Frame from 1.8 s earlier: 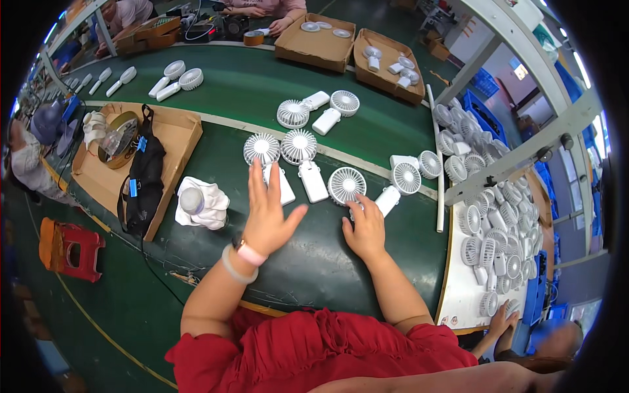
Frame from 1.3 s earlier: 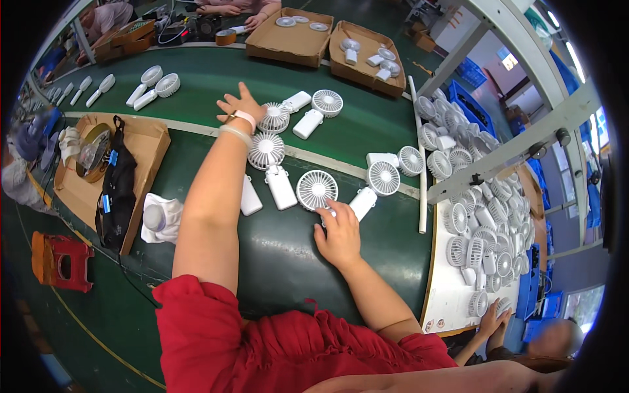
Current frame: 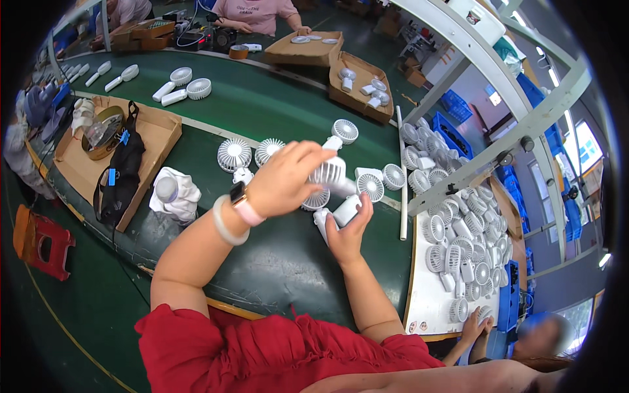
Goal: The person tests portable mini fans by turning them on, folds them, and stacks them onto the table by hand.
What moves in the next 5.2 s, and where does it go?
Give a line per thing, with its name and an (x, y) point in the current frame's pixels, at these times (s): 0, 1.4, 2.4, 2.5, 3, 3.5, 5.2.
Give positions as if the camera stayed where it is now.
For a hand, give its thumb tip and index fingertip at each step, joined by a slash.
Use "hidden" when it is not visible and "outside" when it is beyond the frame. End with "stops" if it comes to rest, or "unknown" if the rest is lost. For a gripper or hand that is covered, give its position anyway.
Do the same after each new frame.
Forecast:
white mini fan: (334, 177) (293, 186) (256, 174) (252, 172) (247, 168) (247, 165) (248, 183)
white mini fan: (319, 206) (319, 206) (319, 206) (319, 206) (319, 206) (319, 206) (291, 231)
white mini fan: (340, 136) (340, 136) (340, 136) (340, 136) (373, 154) (378, 152) (368, 207)
white mini fan: (384, 176) (384, 176) (384, 176) (384, 176) (389, 177) (392, 178) (387, 199)
left hand: (315, 186)/(331, 155) (288, 198)/(291, 164) (238, 184)/(262, 189) (236, 187)/(258, 183) (232, 188)/(256, 180) (233, 190)/(250, 178) (255, 203)/(256, 184)
right hand: (332, 216)/(361, 195) (277, 233)/(285, 206) (306, 207)/(326, 184) (301, 214)/(320, 189) (353, 166)/(364, 156) (357, 164)/(368, 159) (293, 269)/(294, 245)

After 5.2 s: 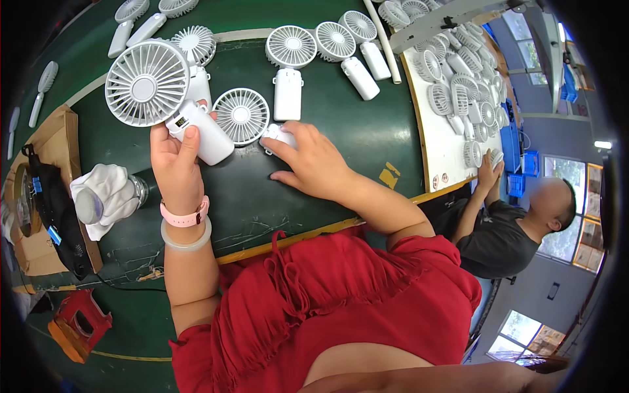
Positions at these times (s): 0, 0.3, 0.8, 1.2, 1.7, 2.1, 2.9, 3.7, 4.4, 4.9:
white mini fan: (169, 106) (159, 106) (163, 104) (166, 105) (169, 106) (167, 103) (154, 109) (154, 98) (162, 103) (161, 106)
white mini fan: (258, 128) (258, 113) (238, 59) (252, 50) (243, 57) (242, 60) (242, 60) (242, 59) (245, 54) (239, 51)
right hand: (282, 169)/(269, 141) (281, 149)/(274, 116) (243, 106)/(237, 78) (252, 95)/(245, 67) (254, 93)/(239, 77) (255, 93)/(236, 74) (257, 87)/(229, 76) (275, 60)/(224, 73) (249, 96)/(238, 69) (253, 94)/(237, 75)

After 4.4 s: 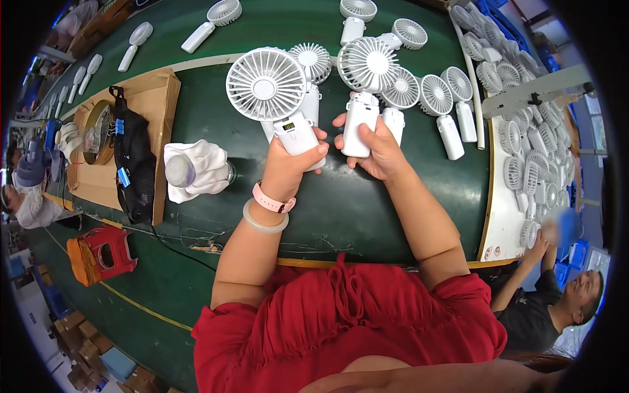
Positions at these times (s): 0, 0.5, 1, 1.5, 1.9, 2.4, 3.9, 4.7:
white mini fan: (278, 108) (276, 110) (329, 120) (339, 122) (344, 128) (354, 135) (282, 112) (257, 125)
white mini fan: (365, 92) (358, 88) (373, 89) (390, 85) (409, 81) (422, 81) (316, 93) (285, 105)
white mini fan: (311, 81) (311, 81) (311, 81) (311, 81) (311, 81) (311, 81) (332, 108) (339, 118)
left hand: (324, 146)/(315, 128) (322, 147)/(312, 127) (338, 165)/(331, 135) (333, 162)/(330, 134) (332, 163)/(331, 135) (339, 175)/(336, 155) (290, 159)/(306, 116) (286, 177)/(296, 103)
right hand: (358, 130)/(351, 100) (362, 130)/(350, 105) (381, 111)/(362, 97) (384, 101)/(379, 86) (401, 96)/(398, 81) (403, 101)/(402, 85) (340, 131)/(339, 106) (381, 128)/(370, 117)

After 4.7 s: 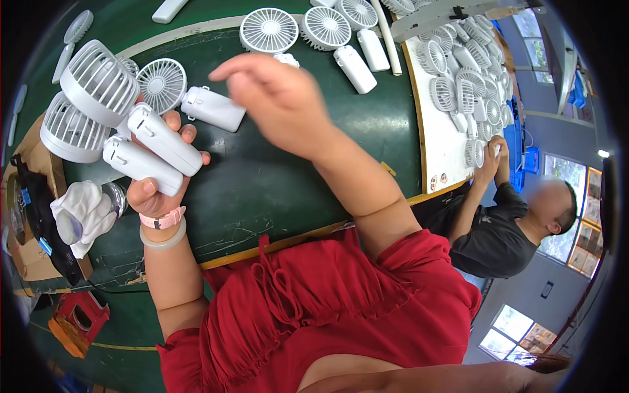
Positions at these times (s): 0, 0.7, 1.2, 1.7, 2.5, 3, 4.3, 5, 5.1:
white mini fan: (106, 145) (108, 145) (102, 147) (105, 139) (109, 150) (111, 139) (133, 133) (177, 63) (192, 42)
white mini fan: (128, 108) (127, 109) (122, 110) (127, 101) (133, 105) (134, 97) (158, 97) (207, 57) (228, 41)
white mini fan: (187, 96) (187, 96) (187, 96) (187, 96) (190, 63) (197, 57) (216, 57) (250, 50) (275, 36)
left hand: (151, 190)/(147, 96) (150, 192)/(144, 99) (147, 192)/(139, 99) (144, 194)/(139, 101) (172, 175)/(150, 98) (170, 167)/(153, 101) (192, 158)/(173, 106) (254, 171)/(233, 117) (254, 202)/(266, 175)
right hand: (241, 85)/(225, 76) (513, 314)/(528, 310) (494, 324)/(537, 307) (462, 178)/(460, 108) (217, 82)/(193, 80) (241, 57)/(194, 76) (217, 83)/(215, 57) (270, 59)/(186, 72) (301, 32)/(196, 45)

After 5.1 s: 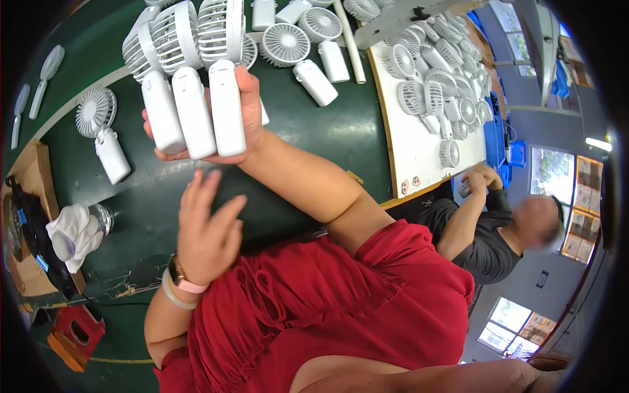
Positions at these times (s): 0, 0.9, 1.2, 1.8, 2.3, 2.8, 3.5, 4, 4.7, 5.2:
white mini fan: (154, 79) (468, 84) (471, 68) hidden hidden hidden hidden hidden hidden hidden
white mini fan: (186, 75) (479, 99) (481, 71) hidden hidden hidden hidden hidden hidden hidden
white mini fan: (223, 69) (494, 117) (495, 72) hidden hidden hidden hidden hidden hidden hidden
white mini fan: (102, 132) (139, 92) (137, 83) (112, 99) (75, 151) (67, 162) (80, 133) (83, 148) (76, 172) (96, 143)
white mini fan: (263, 10) (263, 10) (263, 10) (263, 10) (263, 10) (263, 10) outside outside (145, 110) (145, 110)
white mini fan: outside outside outside outside outside outside outside (170, 4) (163, 36) (160, 73)
left hand: (224, 217)/(232, 192) (124, 132)/(129, 113) (139, 140)/(139, 106) (155, 143)/(140, 109) (104, 173)/(123, 142) (93, 171)/(117, 143) (104, 163)/(118, 133) (121, 158)/(123, 138) (125, 168)/(112, 138) (134, 147)/(127, 121)
right hand: (251, 59)/(160, 80) (501, 128)/(478, 87) (497, 65)/(483, 63) (481, 62)/(484, 62) (432, 38)/(440, 25) (132, 181)/(119, 161) outside (187, 22)/(215, 1) (163, 153)/(152, 121) (208, 66)/(172, 84)

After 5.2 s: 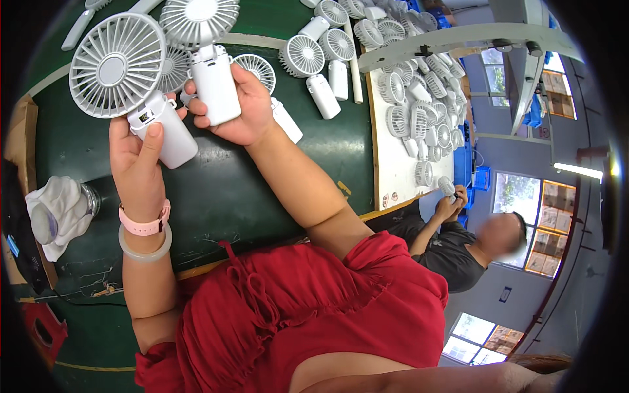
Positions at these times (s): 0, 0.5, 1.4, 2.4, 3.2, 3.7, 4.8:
white mini fan: (138, 94) (136, 102) (140, 84) (104, 116) (84, 126) (101, 124) (107, 129)
white mini fan: (179, 81) (179, 81) (179, 81) (179, 81) (190, 84) (214, 54) (214, 70)
white mini fan: (206, 49) (214, 52) (224, 52) (206, 74) (124, 89) (145, 88) (152, 89)
left hand: (154, 122)/(147, 92) (154, 125)/(145, 98) (139, 119)/(139, 96) (157, 136)/(145, 111) (130, 151)/(118, 92) (139, 169)/(145, 99) (163, 162)/(147, 97)
right hand: (237, 59)/(198, 67) (253, 57)/(210, 60) (244, 62)/(209, 62) (195, 104)/(192, 77) (197, 120)/(209, 81) (233, 67)/(195, 73) (199, 97)/(196, 73)

